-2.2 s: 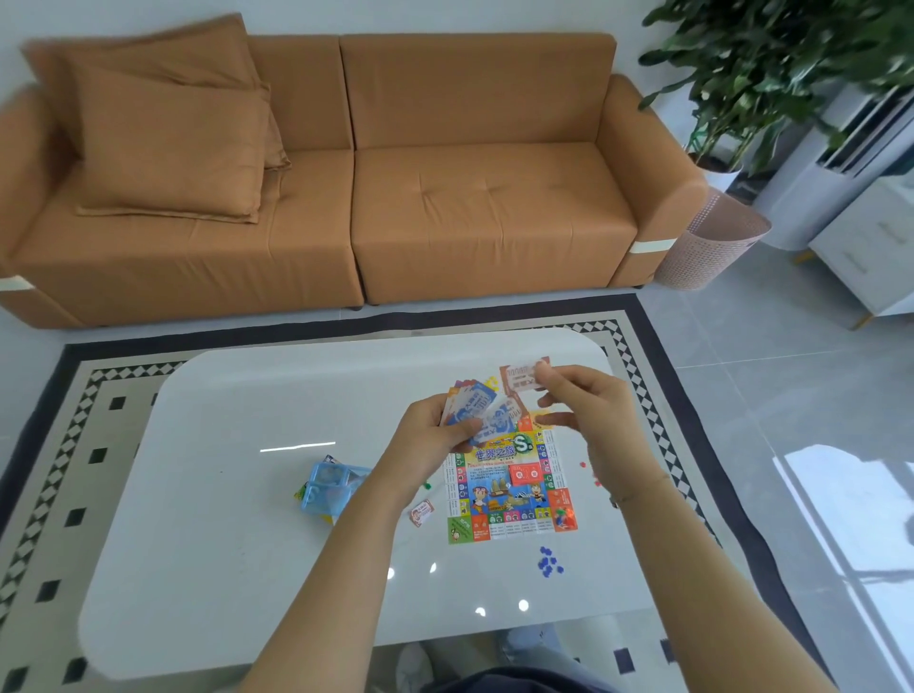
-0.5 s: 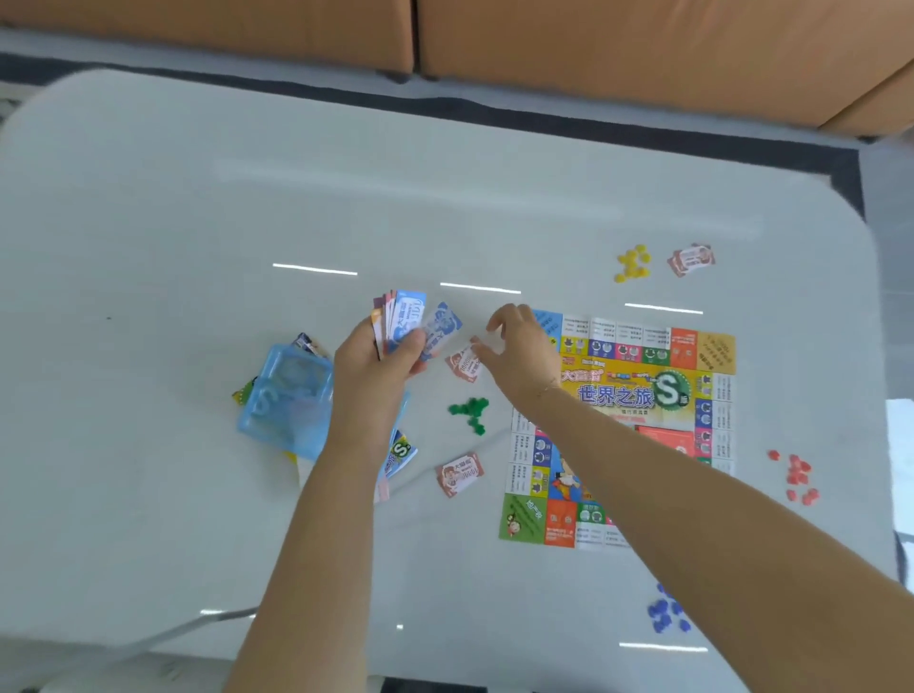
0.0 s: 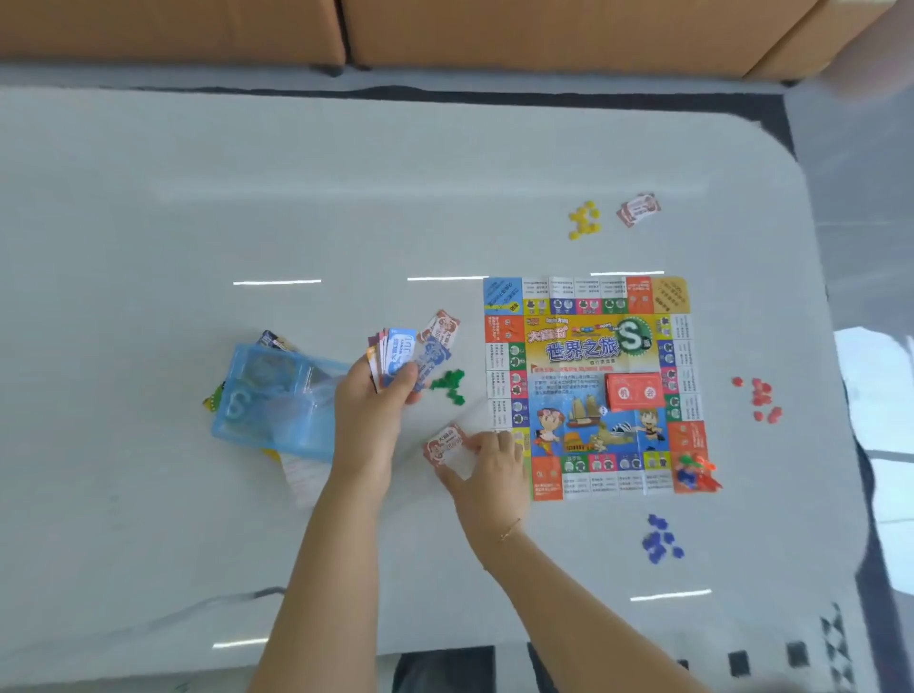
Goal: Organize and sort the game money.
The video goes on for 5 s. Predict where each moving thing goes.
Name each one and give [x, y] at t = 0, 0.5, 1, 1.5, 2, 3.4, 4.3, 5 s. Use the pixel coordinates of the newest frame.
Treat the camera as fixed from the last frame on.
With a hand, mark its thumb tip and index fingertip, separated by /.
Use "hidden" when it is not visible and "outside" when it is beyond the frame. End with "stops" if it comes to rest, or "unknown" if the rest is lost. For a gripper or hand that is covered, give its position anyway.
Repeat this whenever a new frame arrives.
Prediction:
stack of colorful game money: [396, 354] [383, 384] [371, 393] [648, 410] [682, 439] hidden hidden hidden
brown game banknotes: [446, 446] [439, 439] [465, 450] [724, 518] [715, 538] stops
left hand: [408, 366]/[411, 358] [396, 396]/[400, 386] [386, 407]/[389, 400] [662, 428]/[667, 422] [695, 454]/[695, 445] unknown
right hand: [437, 457]/[468, 440] [443, 431]/[466, 420] [464, 445]/[471, 454] [715, 519]/[726, 522] [716, 539]/[722, 519] unknown

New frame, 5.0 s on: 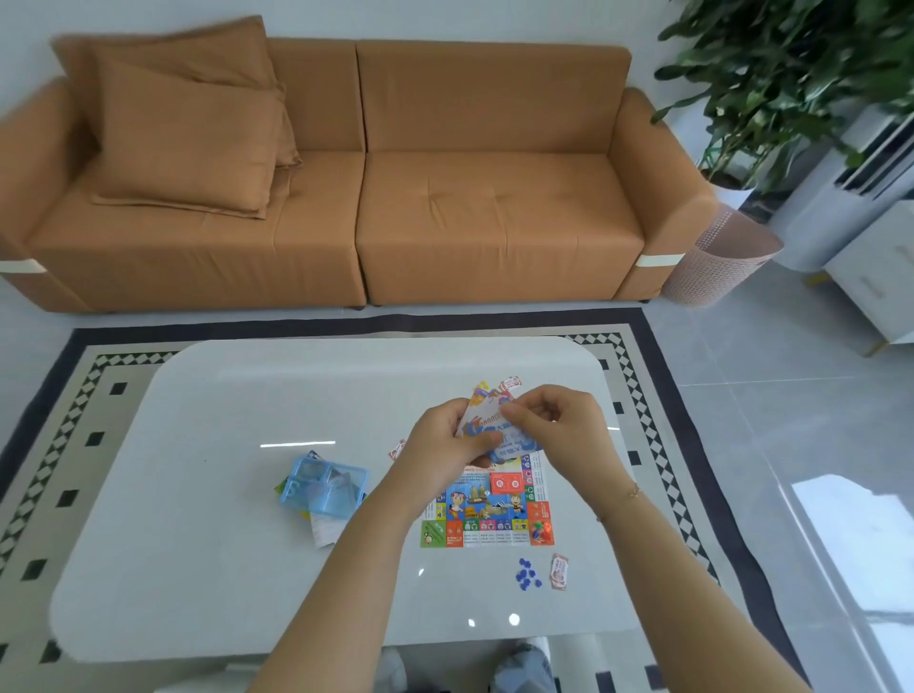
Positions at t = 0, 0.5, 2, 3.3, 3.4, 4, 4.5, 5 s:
stack of colorful game money: [487, 417] [495, 418] [508, 442] [557, 417] [557, 420] [568, 406] [541, 413] [521, 413]
brown game banknotes: hidden hidden [524, 420] [582, 448] stops
left hand: [504, 429]/[501, 417] [514, 427]/[509, 415] [522, 462]/[522, 443] [562, 422]/[562, 416] [563, 425]/[561, 420] [578, 415]/[579, 407] [567, 428]/[557, 412] [543, 426]/[540, 414]
right hand: [503, 404]/[511, 416] [527, 400]/[516, 409] [534, 393]/[534, 405] [593, 447]/[589, 444] [591, 448]/[590, 445] [639, 436]/[625, 432] [592, 421]/[594, 419] [580, 421]/[579, 400]

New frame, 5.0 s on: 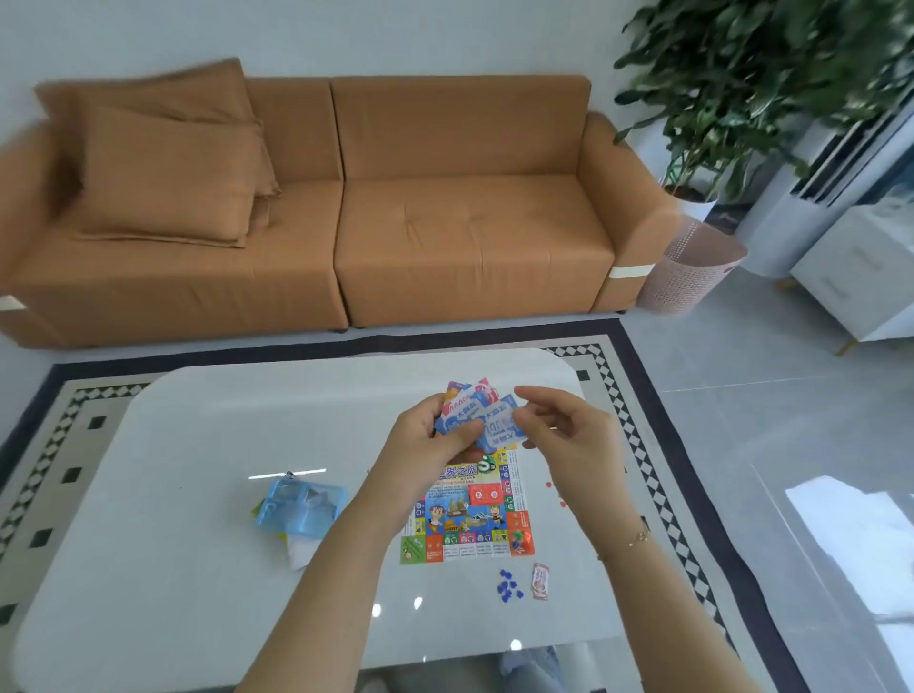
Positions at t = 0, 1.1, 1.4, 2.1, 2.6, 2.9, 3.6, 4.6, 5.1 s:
stack of colorful game money: [464, 407] [492, 465] [494, 464] [526, 389] [450, 375] [419, 385] [429, 380] [463, 364] [515, 362]
blue game banknotes: [500, 424] [541, 572] stops
blue game banknotes: hidden hidden hidden hidden hidden hidden [434, 380] [503, 362] [555, 374]
left hand: [484, 418]/[483, 407] [489, 470]/[499, 473] [492, 471]/[499, 470] [533, 397]/[536, 392] [459, 384]/[462, 372] [422, 394]/[429, 384] [431, 385]/[439, 377] [474, 365]/[482, 368] [527, 366]/[528, 367]
right hand: [520, 412]/[517, 391] [545, 561]/[540, 563] [542, 567]/[540, 560] [556, 375]/[558, 391] [475, 353]/[483, 353] [455, 360]/[453, 366] [473, 375]/[452, 375] [529, 360]/[521, 356] [568, 371]/[567, 370]

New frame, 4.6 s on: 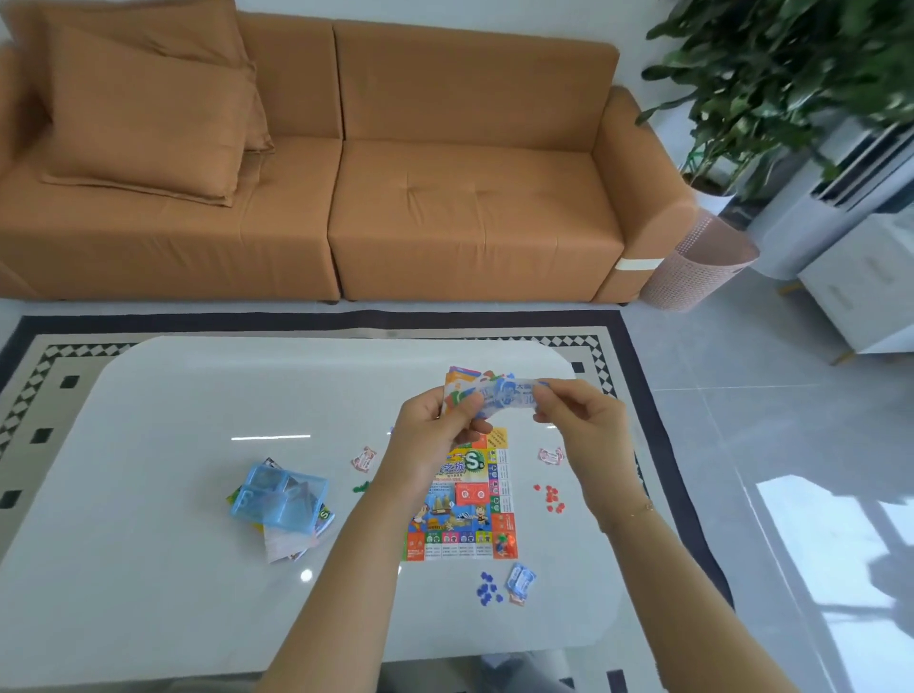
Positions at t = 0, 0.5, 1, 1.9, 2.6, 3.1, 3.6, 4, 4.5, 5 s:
stack of colorful game money: [466, 390] [523, 390] [523, 366] [514, 423] [465, 429] [373, 411] [431, 417] [445, 425] [449, 431] [452, 441]
blue game banknotes: [511, 393] [568, 410] [601, 439] [547, 462] stops
left hand: [478, 393]/[486, 395] [537, 397]/[537, 396] [530, 373]/[531, 370] [519, 429]/[519, 429] [467, 428]/[481, 432] [362, 403]/[386, 417] [441, 426]/[443, 397] [451, 426]/[459, 428] [455, 434]/[468, 430] [456, 442]/[472, 444]
right hand: [540, 392]/[531, 386] [582, 406]/[581, 405] [608, 439]/[613, 439] [554, 441]/[561, 434] [502, 431]/[497, 427] [436, 396]/[433, 395] [456, 401]/[450, 401] [471, 399]/[464, 389] [470, 423]/[462, 409] [486, 430]/[466, 429]

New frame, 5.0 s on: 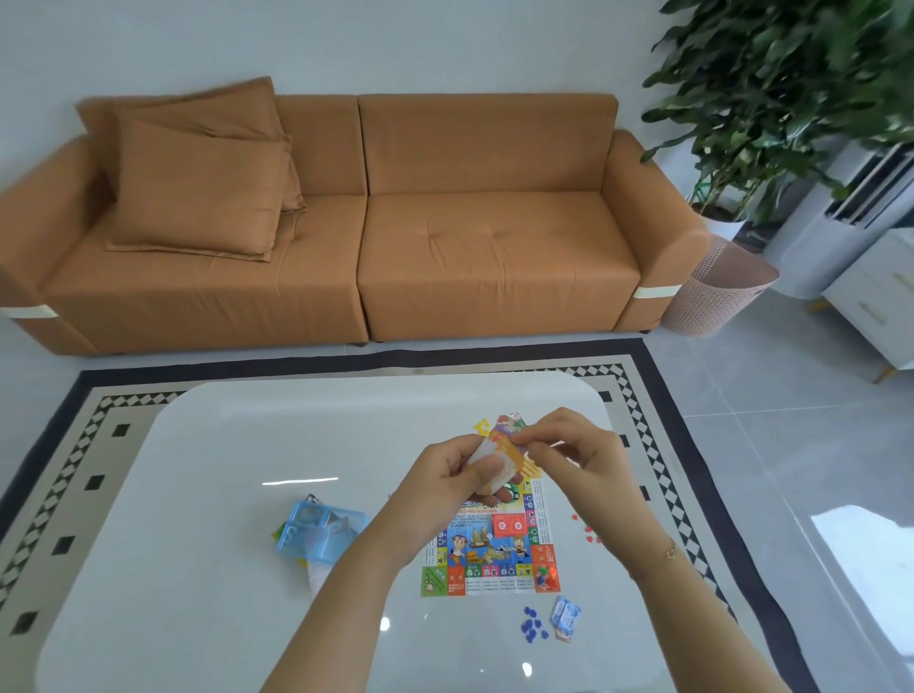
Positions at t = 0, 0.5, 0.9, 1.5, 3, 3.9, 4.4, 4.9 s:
stack of colorful game money: [498, 456] [497, 463] [495, 461] [506, 462] [497, 454] [494, 455] [487, 487] [490, 489]
left hand: [502, 456]/[517, 458] [501, 467]/[513, 466] [501, 465]/[515, 465] [506, 462]/[520, 463] [499, 458]/[513, 457] [491, 459]/[506, 461] [489, 489]/[508, 487] [491, 484]/[508, 485]
right hand: [529, 445]/[512, 443] [520, 440]/[505, 454] [507, 458]/[500, 462] [530, 443]/[514, 452] [513, 455]/[515, 451] [529, 432]/[520, 440] [500, 460]/[510, 445] [506, 467]/[494, 463]

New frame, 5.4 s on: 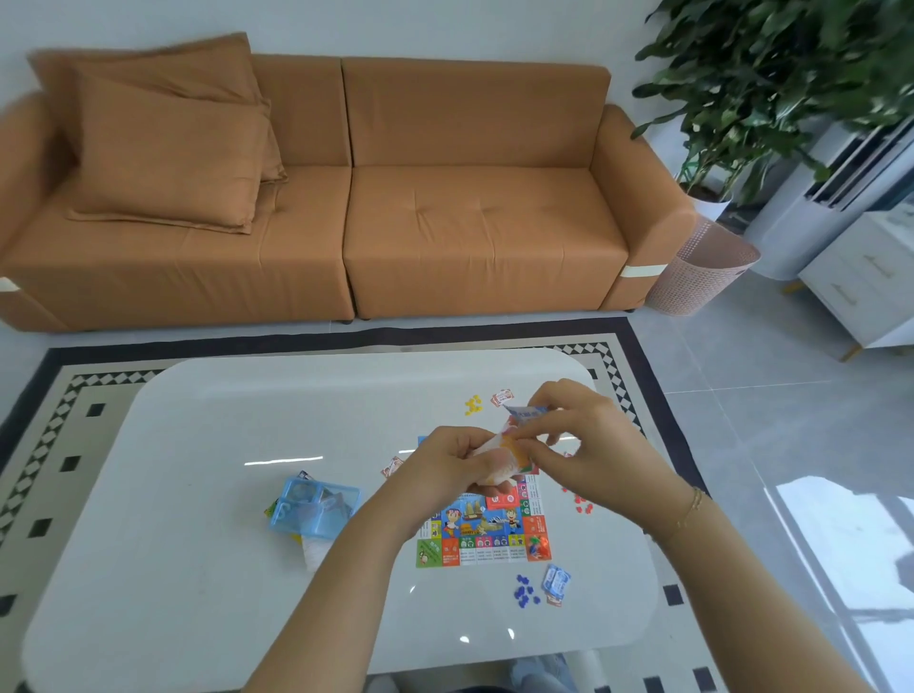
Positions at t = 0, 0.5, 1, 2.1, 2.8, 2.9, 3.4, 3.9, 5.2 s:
stack of colorful game money: [501, 456] [515, 461] [512, 458] [492, 448] [472, 361] [473, 367] [476, 381] [523, 352] [356, 375]
blue game banknotes: [526, 414] [520, 420] [526, 418] [531, 418] [510, 392] [505, 394] [505, 396] hidden hidden
left hand: [509, 455]/[523, 455] [517, 463]/[531, 452] [518, 458]/[527, 451] [492, 452]/[501, 453] [474, 367]/[477, 371] [477, 374]/[477, 378] [476, 385]/[480, 382] [526, 362]/[530, 360] [363, 379]/[374, 378]
right hand: [521, 435]/[512, 441] [518, 434]/[515, 439] [522, 427]/[517, 439] [543, 416]/[543, 420] [519, 392]/[517, 391] [514, 395]/[511, 394] [516, 387]/[519, 385] [544, 364]/[540, 367] [441, 381]/[441, 386]

